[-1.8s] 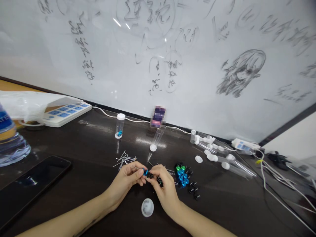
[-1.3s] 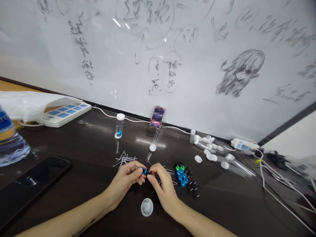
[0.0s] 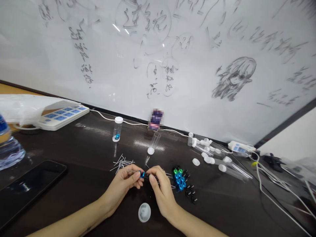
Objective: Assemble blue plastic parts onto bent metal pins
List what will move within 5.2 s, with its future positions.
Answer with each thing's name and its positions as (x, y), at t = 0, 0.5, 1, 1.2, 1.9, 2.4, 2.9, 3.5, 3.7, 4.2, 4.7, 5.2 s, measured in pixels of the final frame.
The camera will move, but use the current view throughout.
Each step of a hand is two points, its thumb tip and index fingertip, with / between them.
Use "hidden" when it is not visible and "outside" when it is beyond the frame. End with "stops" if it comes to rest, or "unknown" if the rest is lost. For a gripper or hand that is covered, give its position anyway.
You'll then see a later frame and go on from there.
right hand: (150, 176)/(146, 178) (147, 179)/(147, 182) (149, 178)/(147, 177) (147, 181)/(146, 178) (148, 179)/(147, 180) (150, 176)/(148, 190) (146, 181)/(149, 180) (144, 181)/(147, 180) (149, 176)/(149, 190) (145, 180)/(146, 181) (146, 180)/(146, 180) (146, 178)/(146, 185)

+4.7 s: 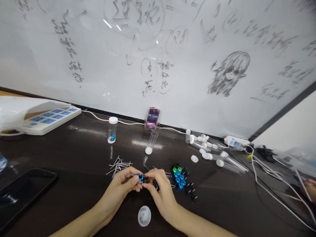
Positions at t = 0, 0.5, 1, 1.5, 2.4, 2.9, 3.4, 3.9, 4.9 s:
right hand: (145, 181)/(144, 181) (144, 180)/(145, 186) (147, 177)/(149, 196) (143, 182)/(146, 185) (143, 182)/(145, 185) (144, 182)/(145, 183) (146, 182)/(144, 186) (145, 180)/(146, 189) (146, 182)/(146, 185)

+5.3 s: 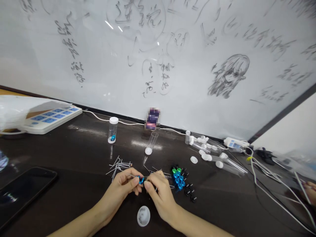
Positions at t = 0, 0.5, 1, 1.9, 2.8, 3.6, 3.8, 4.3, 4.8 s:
left hand: (141, 177)/(143, 179) (141, 176)/(143, 178) (140, 175)/(142, 178) (141, 175)/(142, 177) (142, 177)/(143, 179) (140, 176)/(143, 179) (140, 176)/(143, 178) (140, 175)/(143, 173) (139, 174)/(143, 171)
right hand: (145, 181)/(147, 192) (144, 181)/(146, 191) (144, 185)/(144, 179) (144, 182)/(145, 185) (145, 182)/(147, 191) (144, 183)/(144, 184) (143, 184)/(145, 186) (144, 182)/(145, 181) (146, 181)/(145, 183)

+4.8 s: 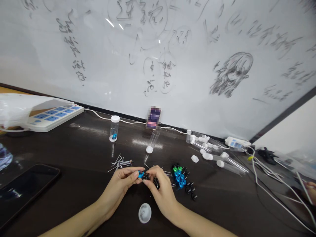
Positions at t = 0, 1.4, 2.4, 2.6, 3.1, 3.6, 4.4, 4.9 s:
right hand: (147, 179)/(147, 181) (145, 179)/(148, 187) (146, 179)/(147, 186) (144, 182)/(145, 181) (146, 180)/(147, 181) (145, 181)/(147, 182) (143, 182)/(147, 183) (149, 175)/(147, 190)

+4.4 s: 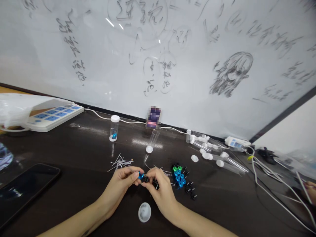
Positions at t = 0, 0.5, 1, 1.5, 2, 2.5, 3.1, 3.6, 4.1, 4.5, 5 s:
black thumb screw: (146, 179) (146, 179) (145, 177) (145, 177) (146, 178) (145, 177) (146, 175) (145, 173) (145, 177) stops
right hand: (143, 181)/(146, 183) (149, 175)/(147, 190) (146, 177)/(147, 183) (148, 176)/(148, 186) (149, 174)/(147, 187) (146, 178)/(146, 179) (145, 178)/(145, 177) (146, 176)/(145, 173) (148, 176)/(146, 184) (148, 179)/(146, 177) (146, 178)/(148, 181)

